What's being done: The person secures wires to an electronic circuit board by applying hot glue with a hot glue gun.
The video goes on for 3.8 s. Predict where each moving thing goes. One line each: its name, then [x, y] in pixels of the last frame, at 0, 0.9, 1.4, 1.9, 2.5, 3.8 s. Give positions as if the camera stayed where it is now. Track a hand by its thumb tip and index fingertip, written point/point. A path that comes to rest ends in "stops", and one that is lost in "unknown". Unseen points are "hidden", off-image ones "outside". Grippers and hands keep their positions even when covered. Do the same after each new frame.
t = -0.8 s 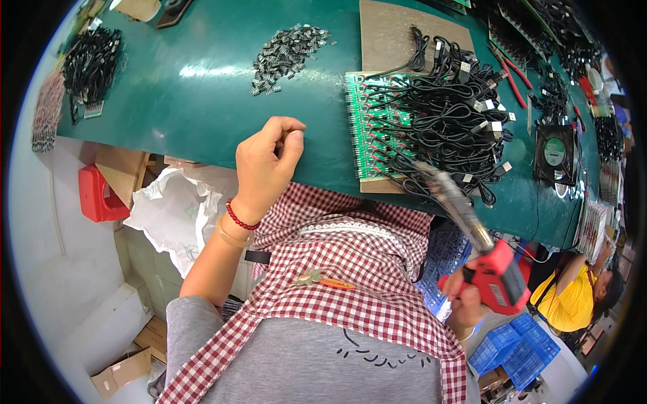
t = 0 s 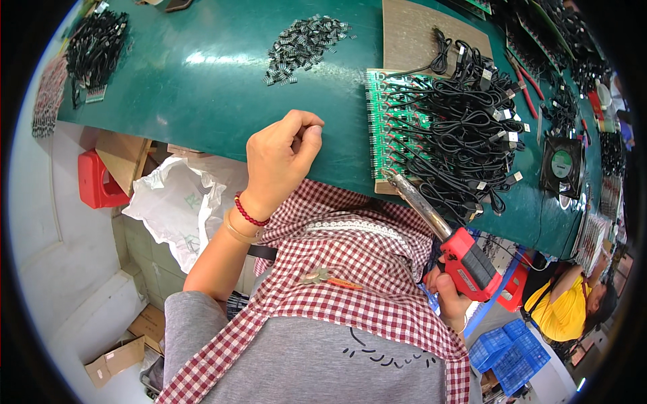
red soldering gun: [461, 250] [463, 252] [464, 249] [473, 248] [530, 237] [500, 36]
right hand: [434, 277]/[435, 270] [433, 280]/[436, 270] [436, 278]/[438, 269] [443, 274]/[449, 254] [511, 260]/[509, 231] [501, 46]/[479, 30]

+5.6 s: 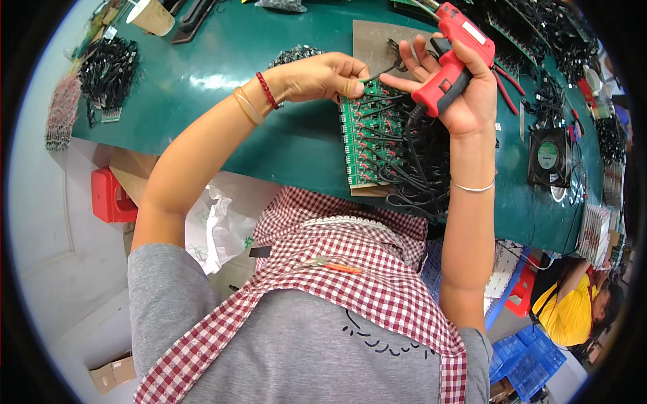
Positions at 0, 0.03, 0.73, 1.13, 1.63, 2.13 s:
red soldering gun: [455, 48] [456, 49] [459, 51] [459, 51] [464, 51] [554, 109]
green circuit board panel with black USB cables: [396, 138] [396, 139] [397, 140] [394, 139] [397, 136] [433, 145]
left hand: [367, 91]/[360, 95] [368, 89]/[361, 94] [363, 79]/[377, 89] [365, 110]/[376, 97] [369, 109]/[381, 92] [399, 104]/[407, 99]
right hand: [458, 47]/[438, 37] [460, 47]/[440, 36] [462, 47]/[446, 38] [462, 49]/[447, 38] [468, 47]/[452, 37] [567, 116]/[554, 95]

